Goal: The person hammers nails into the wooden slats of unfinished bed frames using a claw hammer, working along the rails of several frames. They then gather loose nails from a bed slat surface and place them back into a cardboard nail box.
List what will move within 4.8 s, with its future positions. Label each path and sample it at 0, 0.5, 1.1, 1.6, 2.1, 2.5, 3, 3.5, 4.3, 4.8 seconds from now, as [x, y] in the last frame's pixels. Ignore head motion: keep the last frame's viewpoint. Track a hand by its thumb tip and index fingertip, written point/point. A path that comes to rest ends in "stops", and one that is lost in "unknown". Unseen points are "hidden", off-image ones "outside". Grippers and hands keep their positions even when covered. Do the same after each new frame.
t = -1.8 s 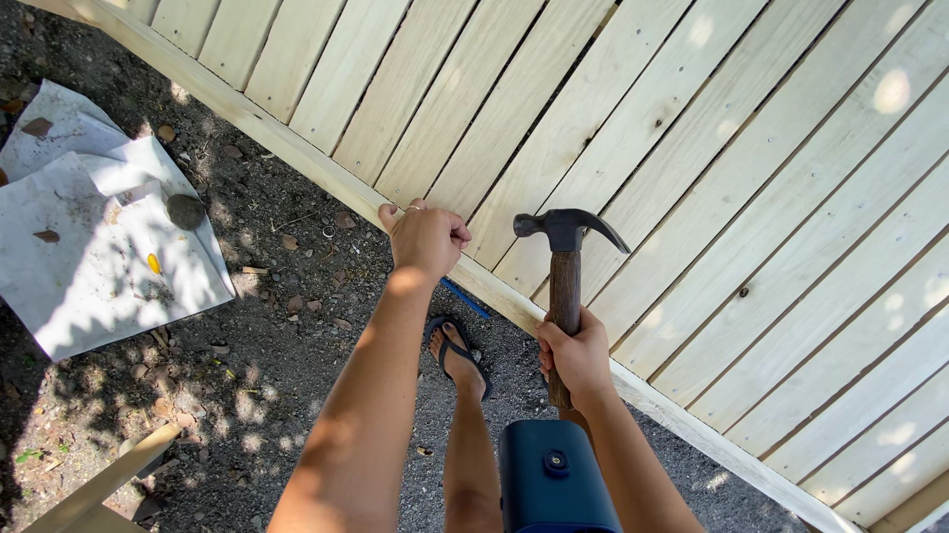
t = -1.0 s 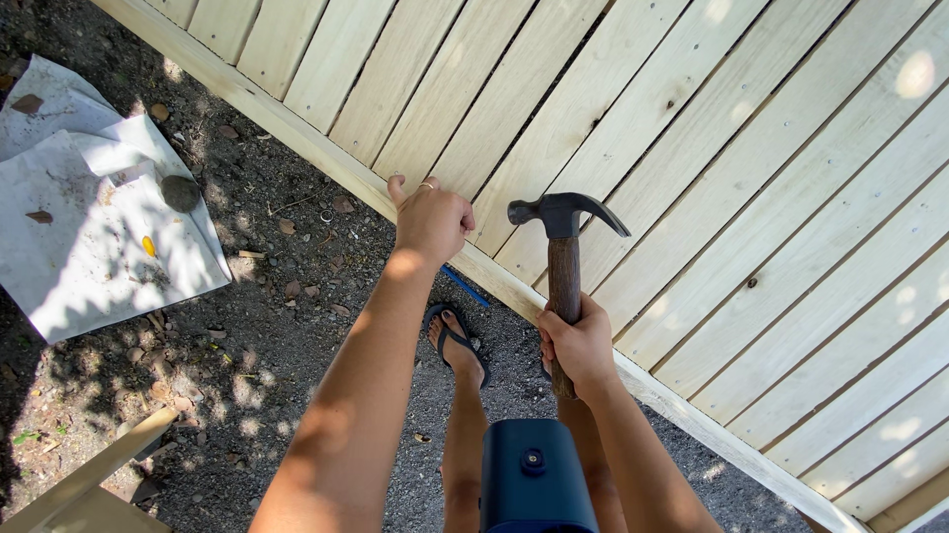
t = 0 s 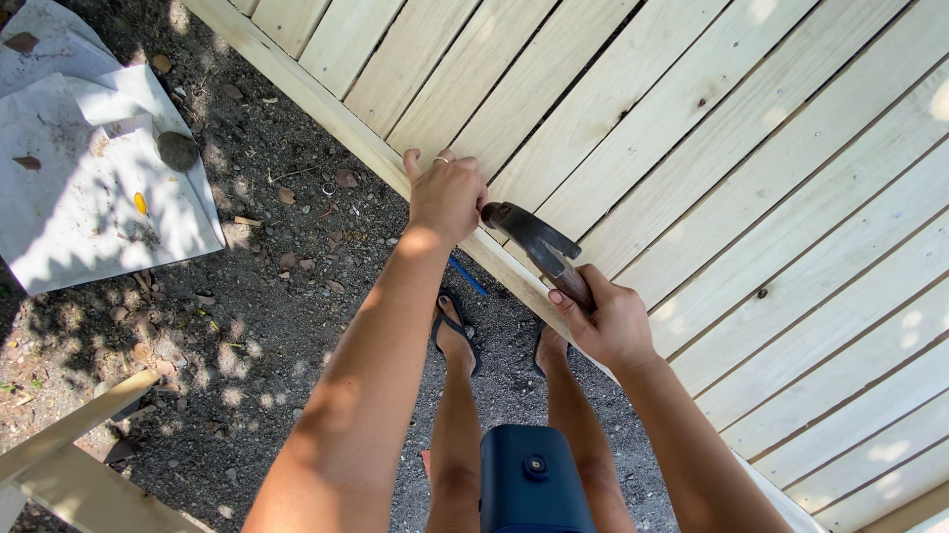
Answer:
claw hammer with dark wooden handle: [556, 264] [553, 258] [569, 241] [586, 231] [642, 213] [623, 214] [575, 232] [551, 221] [586, 202] [588, 199]
left hand: [470, 210]/[480, 218] [471, 210]/[479, 215] [435, 160]/[358, 131] [416, 166]/[367, 151] [416, 166]/[367, 150] [416, 163]/[369, 148] stops
right hand: [549, 291]/[571, 283] [548, 288]/[570, 282] [565, 282]/[586, 279] [570, 262]/[577, 252] [595, 250]/[602, 244] [577, 251]/[580, 238] [543, 242]/[560, 228] [566, 244]/[585, 235] [578, 237]/[591, 233] [574, 234]/[596, 228]

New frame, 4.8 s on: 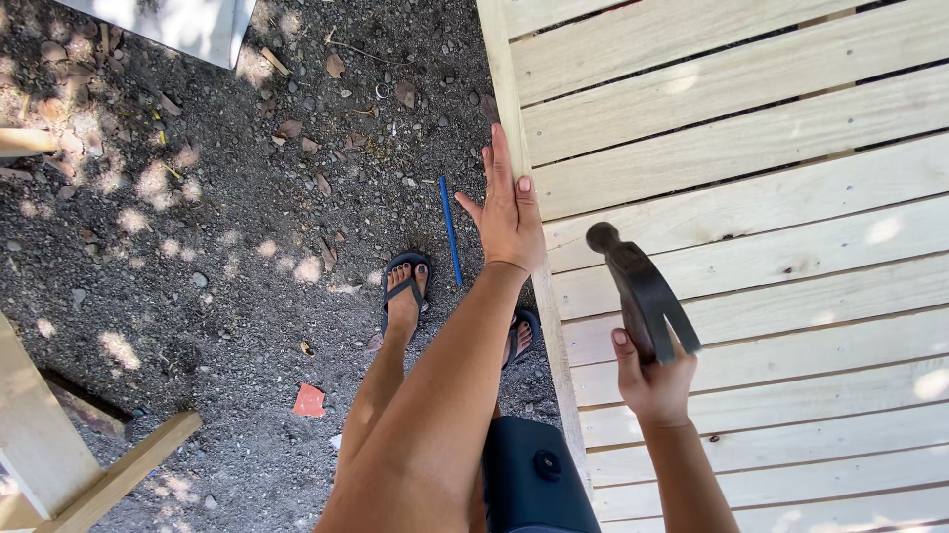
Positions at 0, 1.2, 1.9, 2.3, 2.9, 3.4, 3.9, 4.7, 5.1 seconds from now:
claw hammer with dark wooden handle: [641, 306] [576, 291] [597, 330] [632, 351] outside outside outside outside outside
left hand: [524, 174]/[495, 131] [511, 184]/[481, 141] [524, 207]/[491, 154] [578, 299]/[601, 231] [750, 398]/[808, 302] [865, 514]/[947, 412] outside outside/[750, 519] outside
right hand: [612, 327]/[628, 331] [562, 318]/[580, 339] [574, 334]/[590, 346] [603, 330]/[587, 348] [738, 503]/[710, 503] outside outside outside outside

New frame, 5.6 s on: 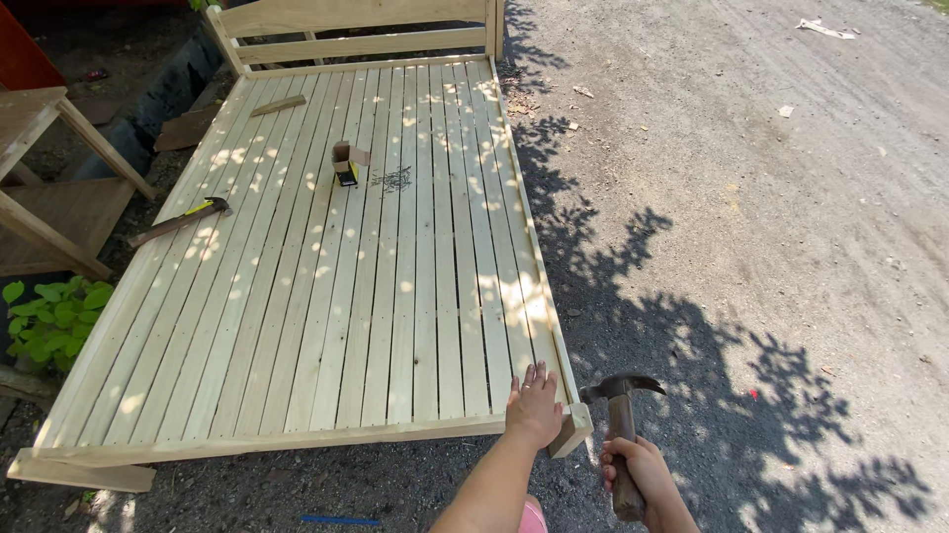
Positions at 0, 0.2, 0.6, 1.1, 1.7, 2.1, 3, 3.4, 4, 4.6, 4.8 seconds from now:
claw hammer with dark wooden handle: [621, 432] [656, 424] [764, 377] [706, 255] [600, 171] [569, 131] [522, 75] [501, 84] [435, 113] [416, 169] [421, 170]
left hand: [560, 406]/[552, 369] [594, 399]/[585, 362] [698, 336]/[688, 306] [651, 243]/[638, 229] [570, 176]/[557, 168] [539, 140]/[526, 135] [497, 89]/[485, 85] [478, 99]/[466, 97] [426, 140]/[415, 144] [406, 197]/[404, 199] [397, 207]/[396, 209]
right hand: [607, 443]/[607, 446] [646, 442]/[644, 438] [751, 407]/[760, 396] [707, 273]/[705, 275] [602, 180]/[601, 183] [568, 136]/[568, 143] [520, 79]/[523, 83] [504, 88]/[505, 91] [444, 116]/[444, 116] [420, 172]/[422, 171] [424, 172]/[426, 173]

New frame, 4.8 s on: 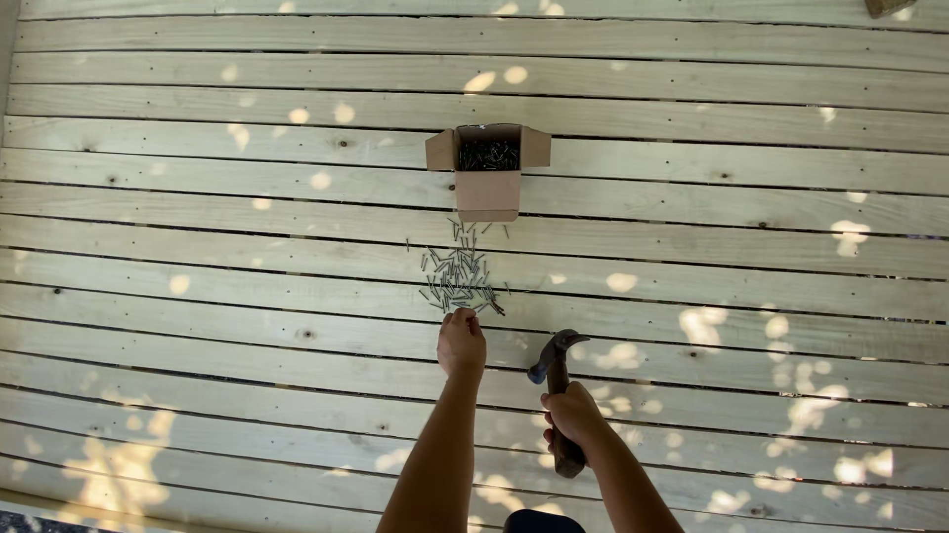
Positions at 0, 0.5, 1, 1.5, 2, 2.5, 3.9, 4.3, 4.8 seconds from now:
claw hammer with dark wooden handle: [559, 391] [543, 399] [545, 419] outside outside outside outside outside outside
small steel nail: hidden hidden hidden [808, 474] outside outside hidden outside outside
left hand: [473, 318]/[473, 314] [474, 309]/[473, 310] [488, 354]/[490, 344] [788, 454]/[783, 450] outside outside outside outside outside
right hand: [542, 398]/[551, 400] [530, 407]/[543, 403] [535, 438]/[542, 435] outside outside outside outside outside outside

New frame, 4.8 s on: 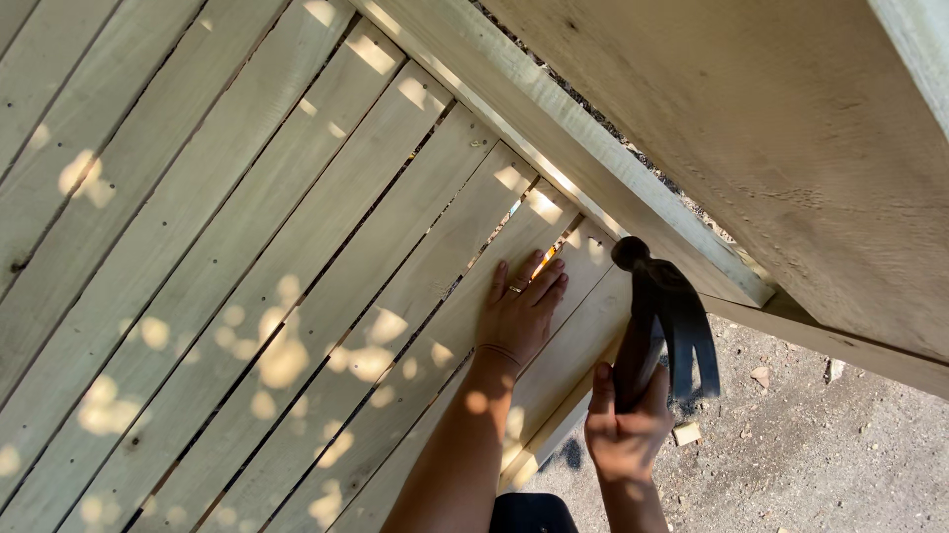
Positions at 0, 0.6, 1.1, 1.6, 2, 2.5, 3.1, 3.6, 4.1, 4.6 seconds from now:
claw hammer with dark wooden handle: [649, 333] [609, 302] [600, 300] [647, 334] [649, 342] [603, 323] [596, 362] [583, 314] [550, 256] [539, 229]
left hand: [556, 296]/[561, 279] [542, 298]/[555, 266] [538, 295]/[547, 257] [539, 292]/[542, 251] [536, 291]/[543, 255] [519, 288]/[509, 244] [517, 292]/[513, 249] [511, 284]/[507, 241] [451, 277]/[436, 232] [455, 275]/[440, 232]
right hand: [599, 358]/[625, 352] [587, 338]/[610, 337] [577, 324]/[593, 332] [586, 353]/[603, 350] [597, 362]/[606, 365] [575, 338]/[580, 351] [564, 365]/[561, 379] [559, 337]/[562, 349] [527, 277]/[545, 283] [518, 254]/[539, 262]

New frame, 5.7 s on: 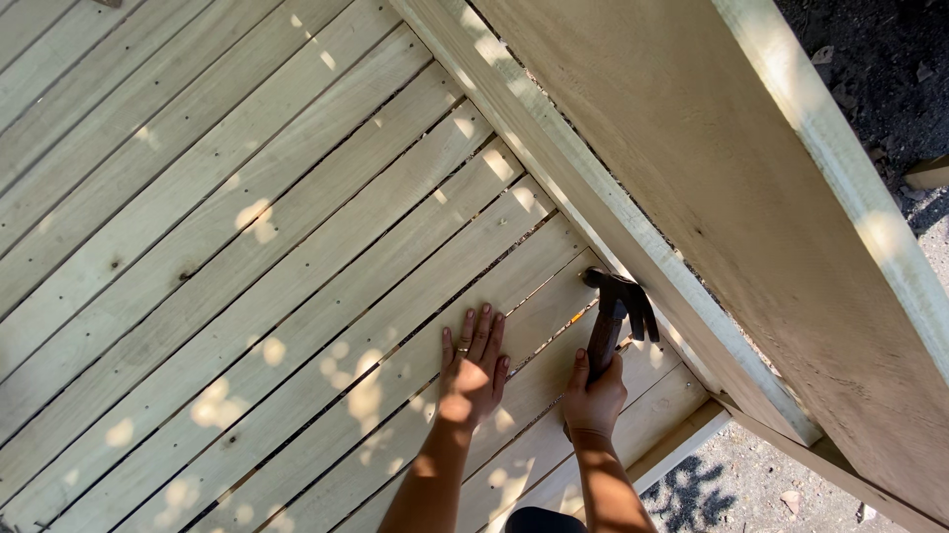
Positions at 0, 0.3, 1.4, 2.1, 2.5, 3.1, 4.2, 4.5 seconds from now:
claw hammer with dark wooden handle: [605, 333] [597, 334] outside [22, 508] [5, 522] outside stops
left hand: [501, 357]/[494, 315] [433, 411]/[411, 373] [281, 469]/[250, 433] [191, 518]/[165, 475] [192, 532]/[182, 469] [60, 516]/[26, 511] stops
right hand: [583, 349]/[593, 358] [589, 339]/[601, 348] [299, 466]/[319, 459] [250, 427]/[270, 399] [246, 430]/[248, 394] [49, 415]/[26, 403] outside outside

